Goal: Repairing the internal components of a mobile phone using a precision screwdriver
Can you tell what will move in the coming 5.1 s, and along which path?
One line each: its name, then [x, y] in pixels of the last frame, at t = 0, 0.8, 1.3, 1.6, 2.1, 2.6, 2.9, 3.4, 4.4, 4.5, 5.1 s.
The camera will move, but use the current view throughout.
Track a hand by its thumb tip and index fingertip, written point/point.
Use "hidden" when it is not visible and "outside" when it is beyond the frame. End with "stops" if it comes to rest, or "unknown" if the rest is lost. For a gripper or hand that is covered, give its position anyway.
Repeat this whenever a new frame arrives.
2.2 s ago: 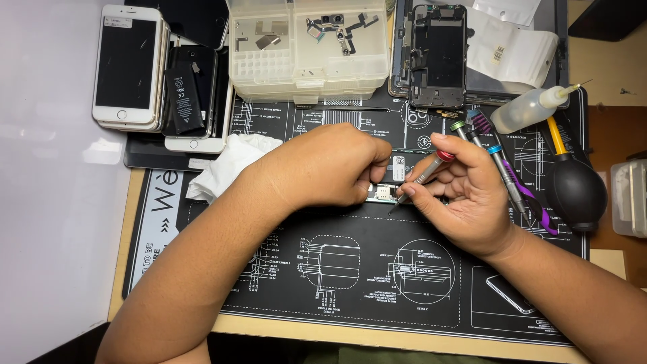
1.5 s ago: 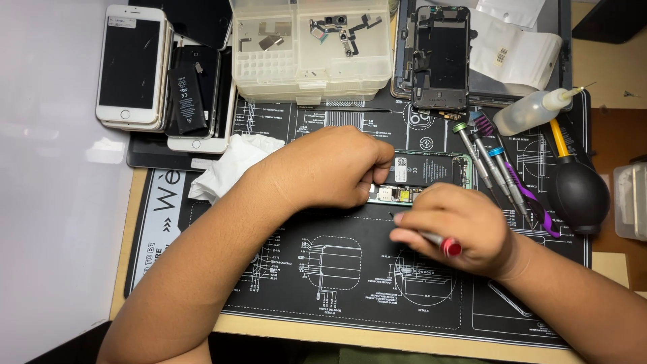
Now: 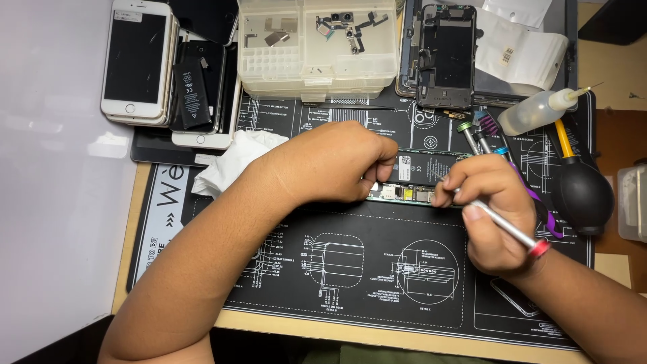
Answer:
silver precision screwdriver with red cap: [499, 220] [442, 196] [435, 198] [434, 198] [435, 195] [435, 189] [433, 190] [431, 190] [443, 188] [443, 185] [434, 182]
right hand: [471, 205]/[461, 200] [418, 210]/[463, 172] [411, 213]/[452, 174] [409, 212]/[452, 175] [409, 209]/[451, 172] [411, 212]/[446, 160] [412, 213]/[443, 159] [415, 210]/[442, 163] [412, 203]/[458, 151] [415, 200]/[460, 147] [408, 194]/[437, 139]

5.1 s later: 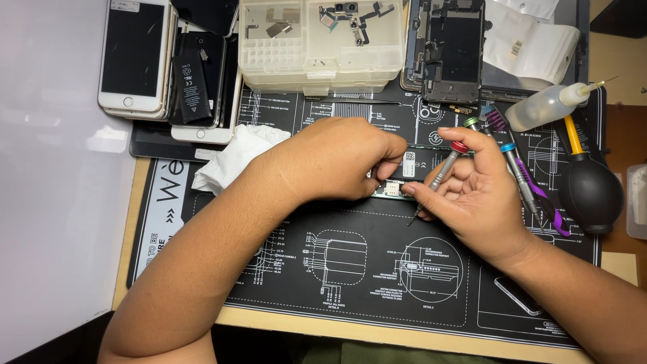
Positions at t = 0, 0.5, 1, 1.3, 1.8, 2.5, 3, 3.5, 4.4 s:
silver precision screwdriver with red cap: [438, 180] [438, 179] [439, 179] [440, 181] [457, 180] [437, 190] [436, 195] [432, 194] [426, 195]
left hand: [366, 177]/[374, 177] [367, 177]/[374, 177] [367, 175]/[375, 177] [368, 176]/[372, 177] [371, 178]/[374, 186] [374, 179]/[375, 188] [368, 177]/[370, 185] [370, 177]/[373, 190] [376, 180]/[376, 187]
right hand: [411, 191]/[442, 135] [412, 191]/[444, 133] [413, 191]/[444, 133] [415, 193]/[447, 135] [433, 194]/[483, 143] [414, 202]/[461, 173] [415, 203]/[461, 186] [412, 204]/[454, 181] [406, 203]/[445, 186]

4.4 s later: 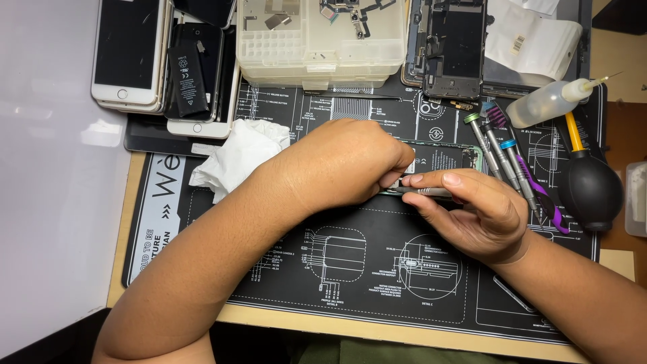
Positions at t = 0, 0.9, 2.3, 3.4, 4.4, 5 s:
silver precision screwdriver with red cap: [429, 191] [428, 189] [428, 185] [439, 174] [472, 158] [471, 159]
left hand: [377, 175]/[377, 183] [363, 164]/[361, 178] [360, 172]/[372, 176] [357, 170]/[365, 177] [379, 178]/[374, 176] [373, 167]/[380, 172]
right hand: [408, 199]/[449, 182] [409, 199]/[452, 174] [405, 194]/[446, 169] [421, 187]/[469, 145] [459, 163]/[527, 128] [461, 164]/[525, 130]

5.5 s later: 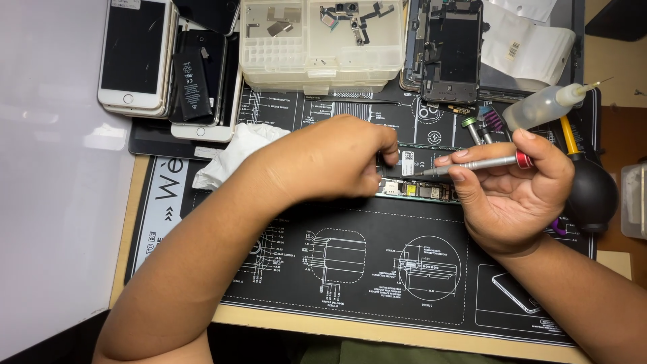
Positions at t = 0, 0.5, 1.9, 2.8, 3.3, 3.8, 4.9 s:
silver precision screwdriver with red cap: [469, 166] [467, 173] [469, 180] [464, 184] [459, 183] stops
left hand: [367, 175]/[390, 168] [373, 186]/[370, 185] [374, 185]/[374, 188] [378, 187]/[369, 189] [384, 180]/[369, 181] [366, 179]/[368, 185] [385, 182]/[376, 180]
right hand: [459, 170]/[522, 139] [454, 181]/[515, 147] [456, 187]/[527, 155] [448, 194]/[513, 162] [445, 191]/[510, 160] [445, 191]/[506, 157] [445, 190]/[505, 157]

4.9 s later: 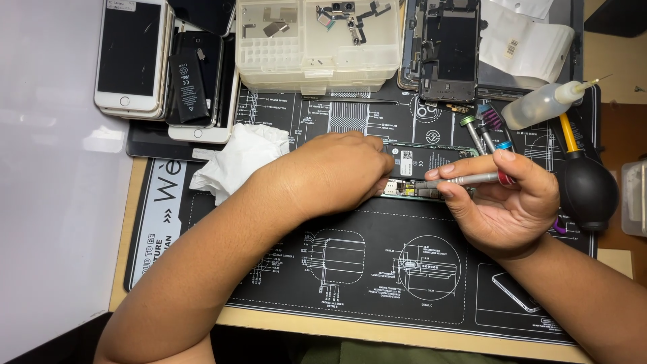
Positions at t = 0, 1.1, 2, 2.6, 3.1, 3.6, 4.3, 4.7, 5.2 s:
silver precision screwdriver with red cap: [457, 181] [439, 187] [440, 186] [430, 184] [424, 186] [419, 188] [403, 189] [394, 189] [394, 189]
right hand: [444, 189]/[503, 155] [421, 195]/[467, 167] [422, 196]/[466, 164] [415, 194]/[454, 164] [410, 194]/[444, 169] [406, 194]/[431, 169] [393, 196]/[403, 171] [387, 197]/[385, 179] [392, 197]/[387, 182]

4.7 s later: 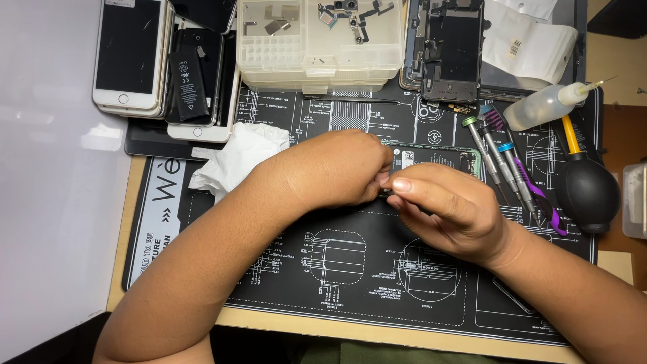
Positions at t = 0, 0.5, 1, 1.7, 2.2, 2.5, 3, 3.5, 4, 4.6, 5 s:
left hand: [377, 185]/[364, 183] [381, 181]/[364, 183] [377, 185]/[366, 186] [375, 186]/[368, 186] [374, 187]/[367, 186] [376, 186]/[367, 187] [380, 177]/[368, 179] [366, 181]/[359, 193] [366, 177]/[364, 188] stops
right hand: [389, 197]/[387, 180] [394, 198]/[390, 183] [398, 198]/[396, 186] [399, 192]/[400, 172] [398, 191]/[396, 178] [398, 193]/[395, 181] [396, 199]/[400, 177] [401, 197]/[405, 173] [406, 190]/[409, 165] [399, 194]/[398, 178] [399, 197]/[397, 177]

